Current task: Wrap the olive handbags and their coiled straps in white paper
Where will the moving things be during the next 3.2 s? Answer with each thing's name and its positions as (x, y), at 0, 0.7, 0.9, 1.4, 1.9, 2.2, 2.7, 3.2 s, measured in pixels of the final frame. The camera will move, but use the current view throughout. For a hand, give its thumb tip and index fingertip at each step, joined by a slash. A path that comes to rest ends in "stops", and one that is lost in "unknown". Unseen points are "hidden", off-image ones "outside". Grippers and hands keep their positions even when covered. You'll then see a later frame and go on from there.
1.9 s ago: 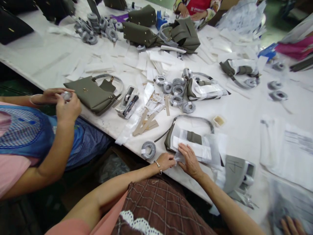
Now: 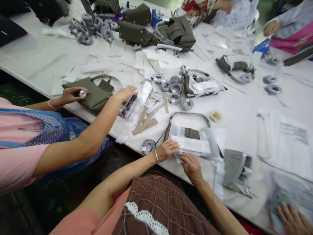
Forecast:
left hand: (176, 152)/(178, 152) (174, 151)/(176, 151) (174, 151)/(177, 151) (174, 149)/(176, 150) (173, 147)/(176, 147) (175, 143)/(175, 143) (173, 147)/(176, 147) (174, 154)/(179, 148)
right hand: (182, 160)/(179, 160) (175, 159)/(173, 160) (177, 152)/(175, 153) (175, 154)/(173, 152) (173, 145)/(176, 143) (175, 141)/(177, 141) (177, 141)/(178, 142) (177, 141)/(178, 142)

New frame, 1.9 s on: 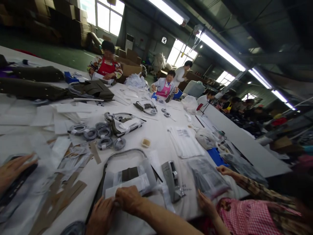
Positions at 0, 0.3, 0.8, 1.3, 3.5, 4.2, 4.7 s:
olive handbag in white wrapping: (128, 179) (126, 181) (129, 180) (129, 181) (131, 180) (131, 190) (116, 196)
left hand: (111, 207)/(117, 203) (114, 199)/(115, 199) (113, 207)/(117, 204) (117, 216)/(122, 202) (115, 213)/(123, 199) (119, 213)/(123, 199) (122, 209)/(121, 198)
right hand: (114, 203)/(118, 198) (115, 196)/(118, 193) (119, 194)/(120, 195) (119, 193)/(120, 194) (187, 206)/(189, 210) (120, 198)/(123, 197) unknown

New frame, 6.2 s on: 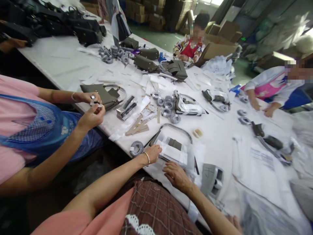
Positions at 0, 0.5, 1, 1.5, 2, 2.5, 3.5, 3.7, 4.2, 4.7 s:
olive handbag in white wrapping: (173, 148) (167, 140) (156, 131) (163, 127) (170, 125) (166, 128) (163, 124) stops
coiled grey strap: (136, 149) (136, 149) (136, 149) (137, 149) (136, 151) (159, 125) (175, 138) (172, 141) (169, 139) (169, 138)
left hand: (156, 154)/(159, 153) (168, 151)/(169, 141) (163, 157)/(167, 145) (137, 140)/(139, 139) (134, 145)/(137, 142) (156, 122)/(157, 120) (170, 130)/(171, 132) (168, 130)/(169, 132) (167, 130)/(167, 131) (159, 122)/(158, 117)
right hand: (167, 172)/(164, 169) (177, 157)/(180, 150) (171, 150)/(175, 142) (172, 152)/(175, 144) (172, 152)/(175, 143) (172, 149)/(175, 143) (180, 137)/(178, 132) (176, 138)/(174, 136) (172, 135)/(170, 132) (172, 135)/(171, 133)

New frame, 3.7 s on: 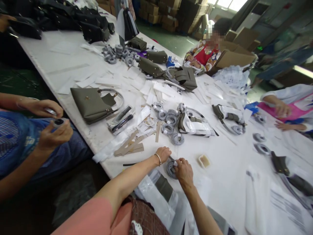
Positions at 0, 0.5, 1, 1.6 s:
coiled grey strap: (172, 168) (168, 165) (168, 163) (169, 163)
tan cardboard strip: (157, 131) (157, 131) (157, 129) (161, 139)
left hand: (168, 154)/(169, 156) (167, 154)/(167, 155) (157, 142)/(157, 135) (157, 141)/(155, 144)
right hand: (176, 166)/(175, 161) (172, 161)/(170, 156) (173, 160)/(171, 157) (169, 165)/(170, 160)

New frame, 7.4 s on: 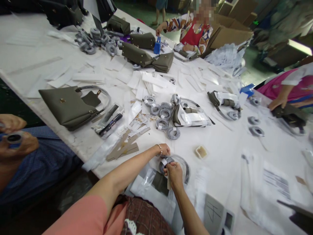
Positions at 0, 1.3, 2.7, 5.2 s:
coiled grey strap: (167, 165) (170, 159) (167, 160) (160, 171)
tan cardboard strip: (169, 178) (171, 167) (170, 154) hidden
left hand: (167, 156)/(169, 157) (169, 150)/(168, 151) (170, 150)/(171, 152) (161, 173)/(160, 165)
right hand: (167, 164)/(171, 164) (170, 158)/(172, 159) (171, 154)/(172, 157) (157, 171)/(160, 171)

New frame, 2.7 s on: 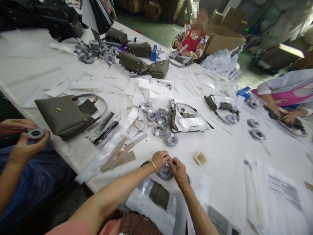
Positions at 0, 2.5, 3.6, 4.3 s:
coiled grey strap: (165, 170) (156, 183) (152, 176) (153, 176)
left hand: (168, 158)/(169, 160) (158, 186)/(157, 176) (155, 178)/(154, 173) (157, 179)/(154, 171)
right hand: (169, 162)/(170, 166) (153, 184)/(156, 183) (228, 233)/(224, 230) outside

